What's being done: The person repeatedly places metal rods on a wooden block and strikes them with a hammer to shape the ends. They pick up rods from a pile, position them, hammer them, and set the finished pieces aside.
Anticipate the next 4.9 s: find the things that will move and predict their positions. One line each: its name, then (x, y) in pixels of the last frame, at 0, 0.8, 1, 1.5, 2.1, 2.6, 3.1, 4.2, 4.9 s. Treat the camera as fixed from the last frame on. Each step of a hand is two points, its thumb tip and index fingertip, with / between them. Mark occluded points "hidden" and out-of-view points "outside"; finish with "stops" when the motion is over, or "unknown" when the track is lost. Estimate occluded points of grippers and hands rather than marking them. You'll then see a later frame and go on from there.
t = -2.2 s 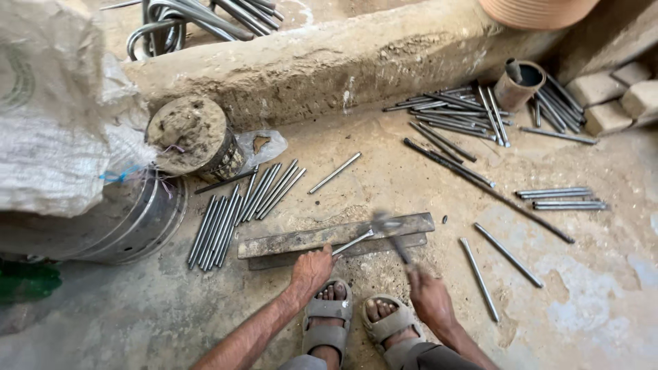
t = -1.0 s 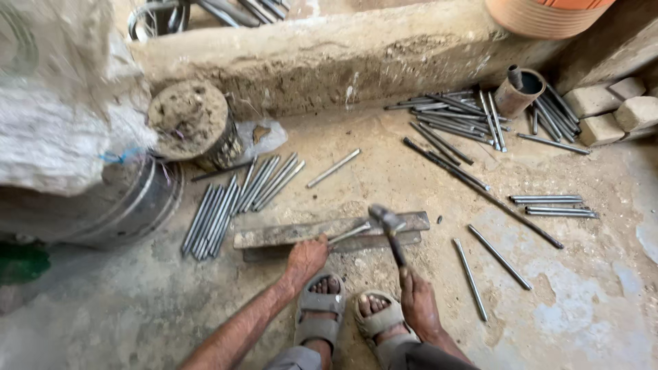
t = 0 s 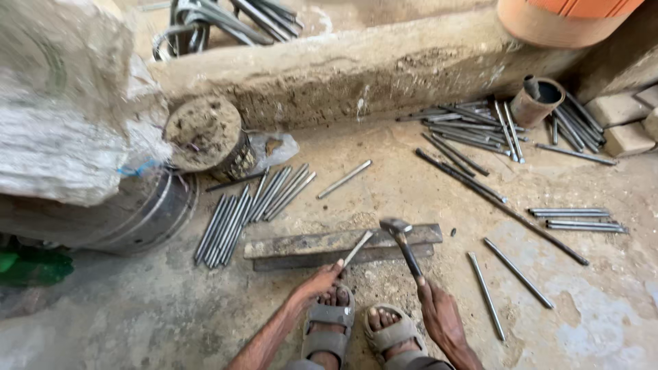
hammer: (403, 243) (392, 245) (396, 240) (430, 295) (441, 308) (431, 297) (432, 303) (404, 235) (398, 235)
short steel rod: (354, 252) (353, 251) (352, 249) (405, 253) (487, 283) (460, 280) stops
short steel rod: (292, 195) (292, 195) (292, 195) (292, 195) (292, 195) (297, 192) (297, 197) (347, 248) (347, 247)
left hand: (343, 260)/(345, 275) (344, 254)/(337, 270) (348, 255)/(341, 271) (389, 273)/(393, 295) (379, 284)/(378, 282) (289, 211)/(279, 198) (291, 216)/(287, 211) (326, 263)/(320, 263) (325, 262)/(317, 262)
right hand: (423, 280)/(420, 298) (410, 275)/(409, 284) (415, 271)/(417, 290) (443, 308)/(451, 299) (487, 275)/(507, 267) (441, 323)/(450, 306) (436, 323)/(443, 321) (422, 272)/(420, 277) (411, 260)/(413, 262)

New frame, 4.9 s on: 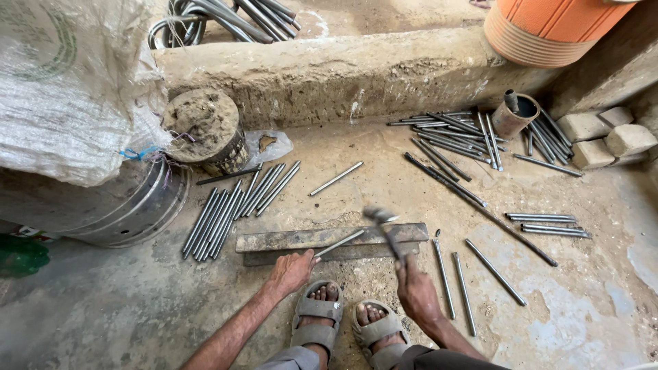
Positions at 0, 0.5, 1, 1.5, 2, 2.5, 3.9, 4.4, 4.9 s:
hammer: (389, 232) (391, 242) (376, 238) (378, 240) (397, 242) (391, 227) (402, 244) (373, 243) (372, 248)
left hand: (315, 260)/(307, 259) (311, 258)/(304, 256) (307, 256)/(301, 256) (308, 248)/(303, 241) (311, 258)/(308, 249) (303, 263)/(307, 253) (312, 262)/(309, 259) (300, 256)/(304, 248) (297, 254)/(300, 251)
right hand: (399, 258)/(400, 260) (404, 257)/(409, 250) (392, 258)/(395, 261) (389, 268)/(395, 267) (407, 270)/(409, 274) (406, 255)/(409, 258) (411, 277)/(413, 280) (386, 274)/(389, 277) (386, 272)/(388, 278)

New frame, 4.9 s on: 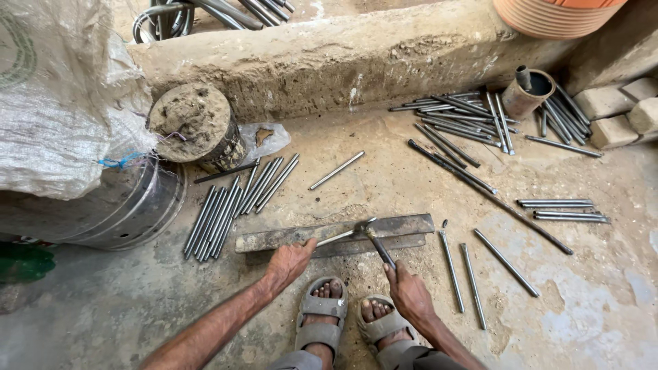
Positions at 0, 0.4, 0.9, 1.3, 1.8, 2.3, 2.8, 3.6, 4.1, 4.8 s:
hammer: (375, 242) (402, 215) (380, 240) (379, 240) (392, 240) (389, 249) (368, 251) (385, 224) (371, 232) (393, 246)
short steel rod: (330, 239) (334, 238) (333, 236) (329, 233) (332, 247) (327, 250) (322, 250) (328, 246) (326, 243) (329, 275)
left hand: (301, 249)/(303, 246) (301, 253)/(306, 245) (303, 252)/(307, 244) (301, 252)/(309, 238) (301, 267)/(302, 261) (303, 271)/(302, 262) (298, 267)/(297, 262) (303, 266)/(304, 258) (303, 260)/(305, 252) (323, 280)/(321, 273)
right hand: (391, 265)/(394, 271) (402, 253)/(403, 251) (394, 262)/(402, 263) (397, 270)/(404, 268) (402, 269)/(407, 275) (403, 281)/(406, 287) (383, 276)/(388, 278) (397, 261)/(398, 266) (384, 254)/(391, 256) (405, 274)/(409, 278)

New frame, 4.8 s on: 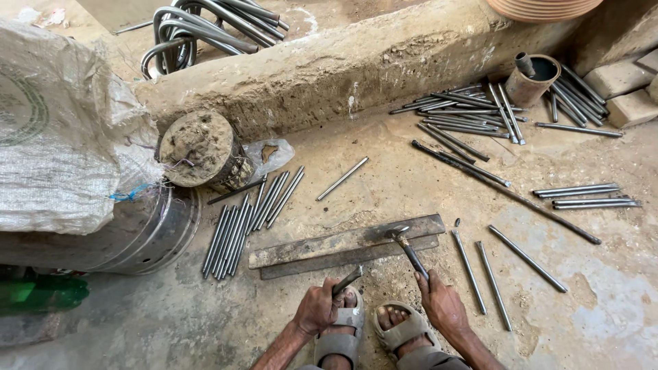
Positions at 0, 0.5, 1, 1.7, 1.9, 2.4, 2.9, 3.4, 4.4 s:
hammer: (407, 249) (403, 246) (404, 220) (404, 239) (404, 242) (403, 242) (402, 241) (392, 236) (410, 242)
short steel rod: (343, 284) (353, 246) (356, 245) (344, 265) (339, 282) (349, 277) (354, 247) (354, 247) (364, 270)
left hand: (338, 289)/(336, 283) (327, 261)/(327, 259) (325, 258)/(327, 254) (337, 279)/(336, 268) (338, 285)/(335, 276) (340, 278)/(338, 275) (326, 262)/(327, 259) (325, 260)/(325, 258) (350, 280)/(355, 293)
right hand: (422, 277)/(427, 280) (418, 277)/(425, 275) (416, 260)/(417, 262) (415, 264)/(423, 270) (417, 270)/(424, 274) (416, 269)/(421, 274) (415, 267)/(421, 273) (411, 263)/(418, 268) (424, 269)/(433, 269)

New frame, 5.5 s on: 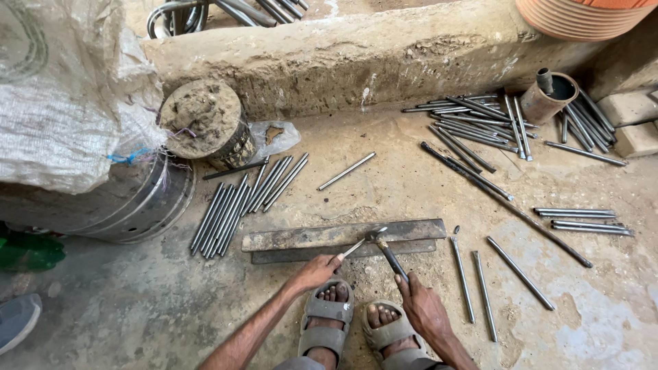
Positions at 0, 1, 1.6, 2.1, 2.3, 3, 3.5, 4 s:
hammer: (387, 251) (391, 242) (416, 242) (416, 245) (400, 243) (402, 250) (425, 244) (423, 247)
short steel rod: (347, 253) (353, 246) (357, 246) (358, 246) (359, 246) (356, 248) (362, 258) (361, 248)
left hand: (341, 260)/(338, 274) (341, 257)/(338, 265) (334, 259)/(333, 249) (334, 265)/(331, 258) (332, 263)/(331, 257) (333, 265)/(331, 258) (350, 281)/(357, 275) (353, 278)/(362, 284)
right hand: (400, 280)/(407, 282) (407, 273)/(414, 275) (427, 273)/(431, 281) (422, 279)/(421, 275) (414, 276)/(416, 274) (417, 280)/(421, 282) (435, 275)/(441, 283) (431, 274)/(438, 274)

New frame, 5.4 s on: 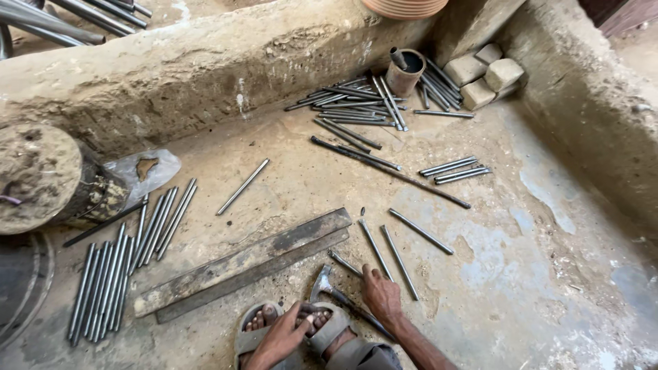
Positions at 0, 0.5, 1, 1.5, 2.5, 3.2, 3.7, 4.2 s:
hammer: (344, 300) (344, 300) (344, 300) (338, 289) (338, 256) (329, 230) (323, 245) (328, 238)
short steel rod: (352, 268) (392, 255) stops
short steel rod: (178, 220) (178, 220) (178, 220) (181, 214) (265, 246) stops
left hand: (318, 318)/(307, 302) (297, 320)/(282, 306) (179, 253)/(171, 250) (163, 244)/(153, 238) (239, 271)/(235, 265) (245, 270)/(236, 269) (239, 270)/(233, 263) (241, 273)/(234, 269)
right hand: (359, 277)/(368, 269) (393, 263)/(401, 260) (354, 282)/(365, 273) (351, 304)/(354, 283) (352, 275)/(357, 271) (339, 252)/(344, 254) (327, 254)/(334, 269) (337, 255)/(342, 266)

